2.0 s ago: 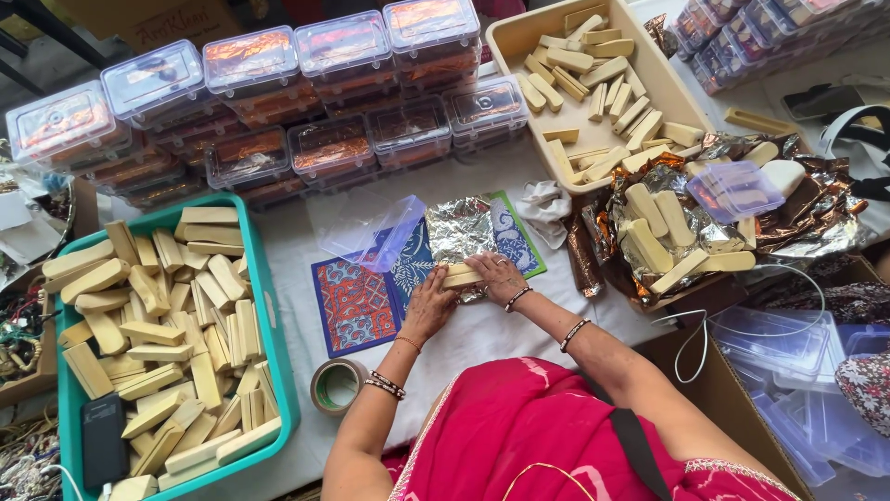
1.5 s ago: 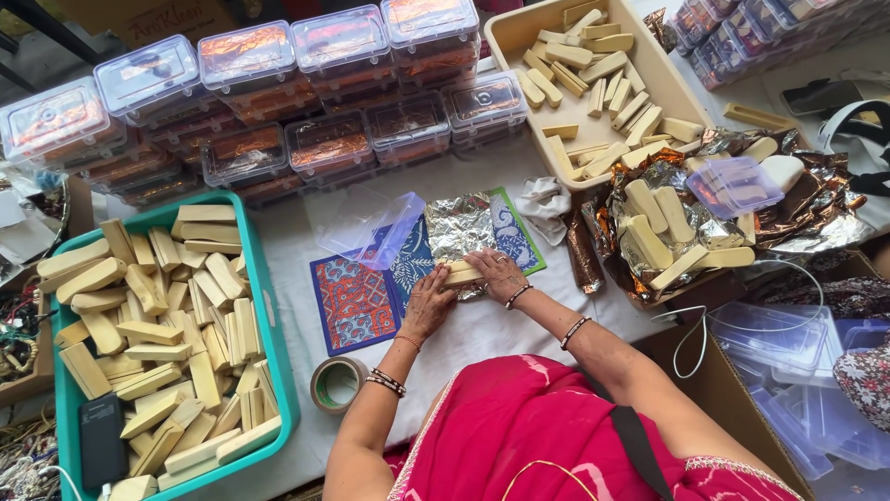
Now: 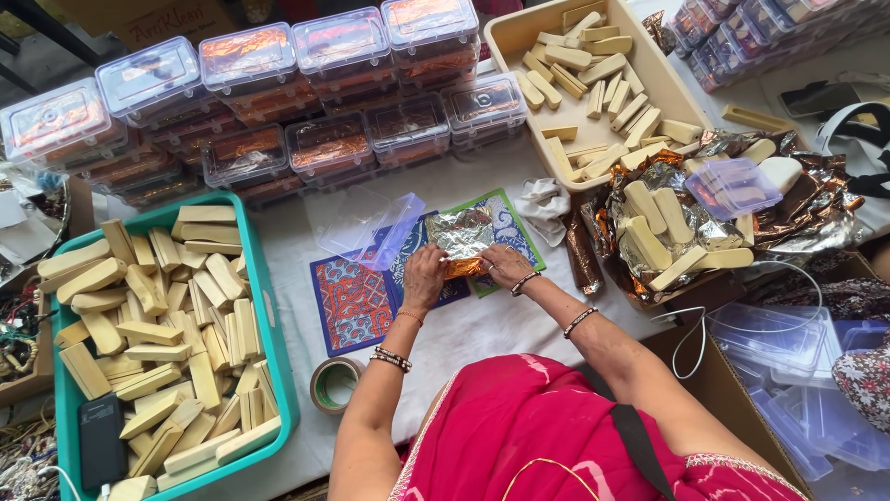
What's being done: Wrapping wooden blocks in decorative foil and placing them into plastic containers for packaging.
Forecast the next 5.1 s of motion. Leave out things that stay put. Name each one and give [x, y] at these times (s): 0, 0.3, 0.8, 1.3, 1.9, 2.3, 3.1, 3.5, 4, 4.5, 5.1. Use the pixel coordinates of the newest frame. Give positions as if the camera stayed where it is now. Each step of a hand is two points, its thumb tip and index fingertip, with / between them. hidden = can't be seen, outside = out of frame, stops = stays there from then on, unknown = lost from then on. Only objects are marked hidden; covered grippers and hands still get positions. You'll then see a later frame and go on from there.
orange and silver foil wrapper: [462, 245] [461, 245] [463, 253] [469, 261] [462, 259] [462, 259] [463, 263] [466, 260] [464, 262] [464, 271] [466, 271]
left hand: [449, 263]/[444, 258] [457, 278]/[454, 260] [455, 272]/[452, 260] [450, 264]/[446, 255] [450, 266]/[446, 263] [450, 271]/[440, 248] [449, 274]/[445, 263] [452, 268]/[452, 257] [454, 283]/[453, 258] [453, 278]/[447, 261] [452, 272]/[446, 262]
right hand: [481, 261]/[478, 256] [481, 259]/[479, 254] [485, 248]/[492, 248] [493, 251]/[500, 254] [477, 282]/[467, 262] [482, 287]/[469, 262] [479, 269]/[474, 259] [483, 256]/[482, 253] [483, 274]/[482, 251] [482, 270]/[480, 256] [482, 262]/[483, 256]

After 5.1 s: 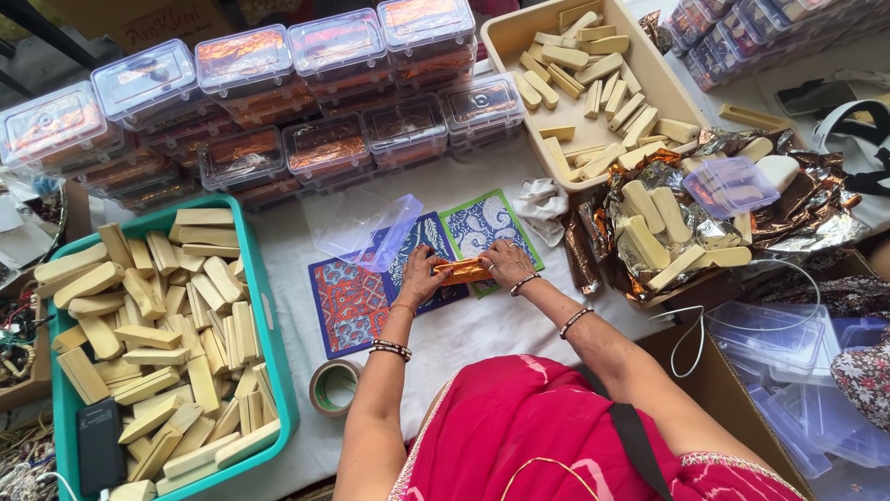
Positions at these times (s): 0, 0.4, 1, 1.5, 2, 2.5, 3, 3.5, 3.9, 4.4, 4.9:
orange and silver foil wrapper: [464, 271] [466, 268] [463, 271] [461, 264] [462, 263] [461, 269] [465, 264] [455, 257] [459, 262] [496, 252] [497, 248]
clear plastic box with hinged lid: [370, 232] [370, 232] [370, 232] [370, 232] [370, 232] [370, 232] [370, 232] [370, 232] [370, 232] [370, 232] [432, 241]
left hand: [450, 273]/[445, 263] [453, 270]/[451, 260] [451, 286]/[444, 258] [449, 269]/[442, 255] [456, 270]/[455, 252] [452, 274]/[449, 247] [457, 266]/[460, 254] [457, 259]/[450, 249] [457, 258]/[450, 256] [410, 243]/[387, 221] [438, 288]/[451, 280]
right hand: [480, 262]/[481, 256] [479, 257]/[477, 249] [482, 280]/[475, 254] [479, 262]/[478, 254] [482, 261]/[472, 249] [479, 275]/[473, 253] [480, 265]/[470, 268] [470, 274]/[465, 249] [470, 286]/[472, 254] [504, 270]/[506, 254] [509, 258]/[512, 241]

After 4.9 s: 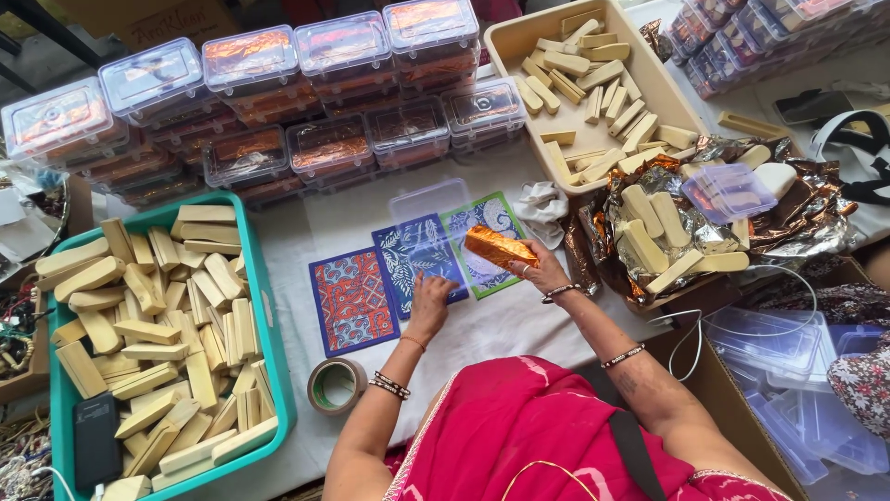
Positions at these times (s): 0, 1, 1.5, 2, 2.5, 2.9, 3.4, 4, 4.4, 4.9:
orange and silver foil wrapper: [501, 250] [459, 279] [451, 283] [451, 283] [461, 282] stops
dark copper foil-wrapped bundle: [580, 259] [580, 259] [580, 259] [580, 259] [578, 233] [579, 246] [517, 250] [470, 267] [453, 270] [454, 267]
left hand: [441, 289]/[454, 282] [438, 294]/[423, 267] [439, 296]/[432, 272] [440, 295]/[435, 275] [418, 287]/[411, 275] [415, 284]/[410, 273] [453, 274]/[448, 256] [466, 275]/[466, 261] [455, 271]/[449, 261] [435, 264]/[436, 259]
right hand: [512, 261]/[515, 244] [475, 268]/[473, 266] [468, 275]/[469, 266] [476, 278]/[471, 266] [564, 254]/[575, 237] [572, 257]/[591, 237] [537, 256]/[522, 254] [491, 269]/[479, 259] [471, 301]/[469, 267] [486, 265]/[478, 259]

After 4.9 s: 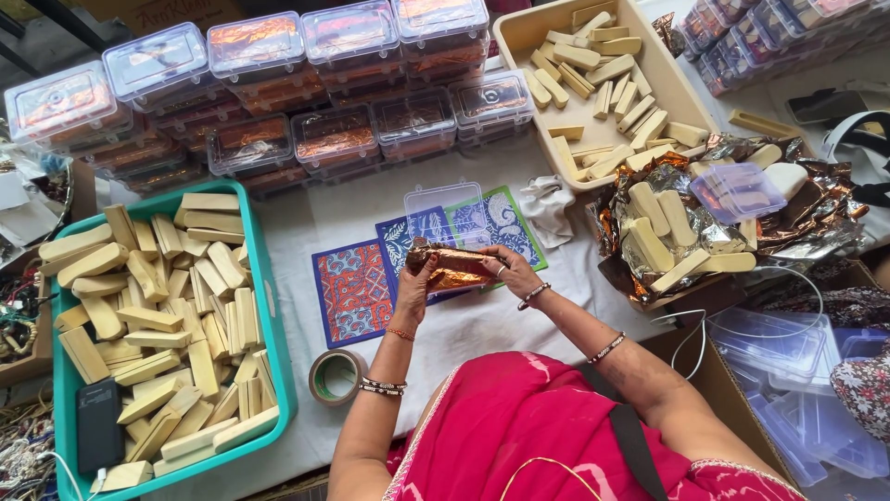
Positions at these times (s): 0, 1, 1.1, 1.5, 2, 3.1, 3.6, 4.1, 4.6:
clear plastic box with hinged lid: [449, 232] [449, 232] [449, 232] [449, 232] [449, 232] [449, 232] [449, 242] [453, 256] [453, 264]
left hand: [435, 257]/[435, 252] [432, 260]/[418, 251] [433, 259]/[417, 250] [428, 259]/[423, 258] [428, 259]/[425, 263] [432, 261]/[424, 263] [408, 228]/[396, 224] [391, 230]/[411, 232] [427, 271]/[411, 250]
right hand: [485, 259]/[478, 253] [472, 250]/[476, 243] [472, 250]/[477, 243] [488, 249]/[487, 243] [488, 263]/[491, 247] [477, 270]/[486, 248] [480, 270]/[485, 248] [503, 243]/[499, 240] [487, 268]/[491, 252]

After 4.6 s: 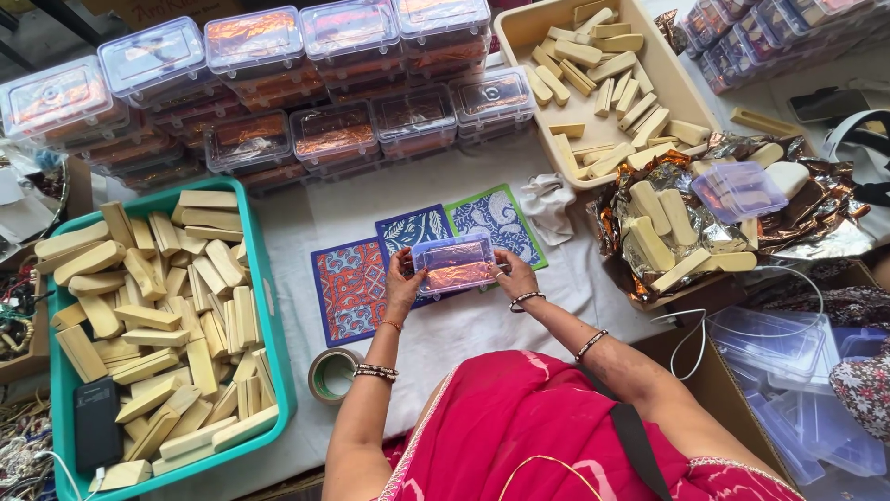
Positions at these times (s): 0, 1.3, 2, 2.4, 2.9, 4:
orange and silver foil wrapper: [459, 276] [458, 276] [464, 274] [492, 257] [469, 266] [498, 250]
dark copper foil-wrapped bundle: [455, 256] [453, 253] [456, 255] [481, 240] [457, 250] [487, 233]
clear plastic box with hinged lid: [455, 264] [454, 263] [457, 264] [475, 253] [468, 255] [480, 243]
white wiping cloth: [549, 206] [549, 206] [556, 213] [434, 264] [486, 230] [457, 247]
left hand: [427, 269]/[412, 248] [429, 280]/[411, 265] [430, 280]/[410, 262] [444, 269]/[430, 249] stops
right hand: [489, 267]/[492, 251] [496, 268]/[493, 263] [543, 227]/[549, 206] [433, 282]/[429, 258] [483, 253]/[485, 222] [454, 274]/[448, 245]

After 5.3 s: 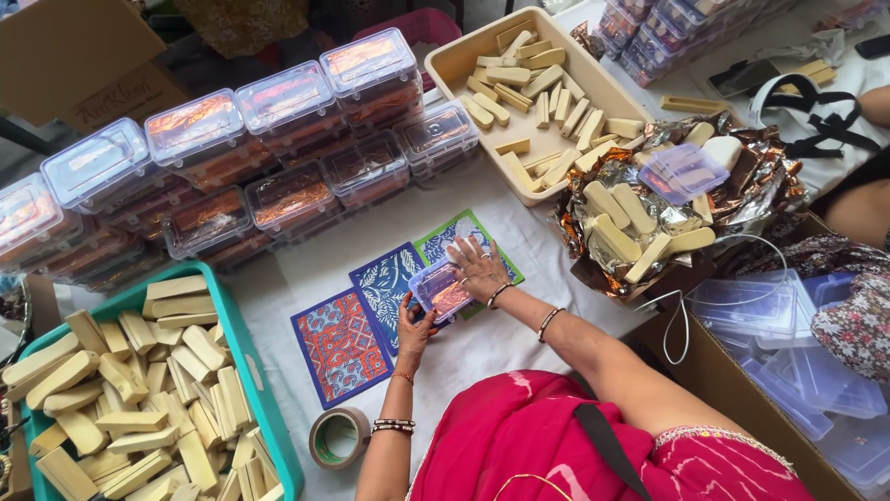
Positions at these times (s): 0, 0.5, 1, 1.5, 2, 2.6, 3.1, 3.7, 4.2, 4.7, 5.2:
orange and silver foil wrapper: [449, 298] [454, 320] [468, 329] [450, 305] [491, 314] [451, 295] [457, 306] [450, 305] [443, 295] [509, 300] [495, 289]
dark copper foil-wrapped bundle: [438, 283] [443, 300] [461, 308] [436, 285] [463, 320] [436, 319] [466, 331] [462, 328] [460, 315] [535, 298] [510, 269]
clear plastic box with hinged lid: [445, 289] [447, 309] [462, 318] [441, 297] [477, 319] [442, 306] [462, 317] [457, 317] [453, 305] [525, 297] [501, 277]
white wiping cloth: [467, 246] [468, 278] [490, 283] [487, 295] [492, 259] [477, 286] [501, 257] [497, 298] [506, 308] [548, 261] [555, 296]
left hand: [436, 311]/[412, 290] [430, 306]/[412, 292] [430, 313]/[422, 294] [409, 306]/[396, 294] [464, 320]/[463, 304] [405, 302]/[407, 295] [428, 315]/[426, 300] [431, 316]/[425, 301] [424, 311]/[417, 304] [511, 307]/[506, 295] [492, 294]/[484, 290]
right hand: [453, 274]/[446, 248] [472, 291]/[465, 267] [478, 265]/[470, 273] [480, 275]/[473, 271] [500, 247]/[489, 251] [472, 297]/[466, 283] [496, 249]/[488, 250] [492, 271]/[484, 261] [500, 281]/[488, 277] [546, 242]/[529, 243] [539, 277]/[527, 269]

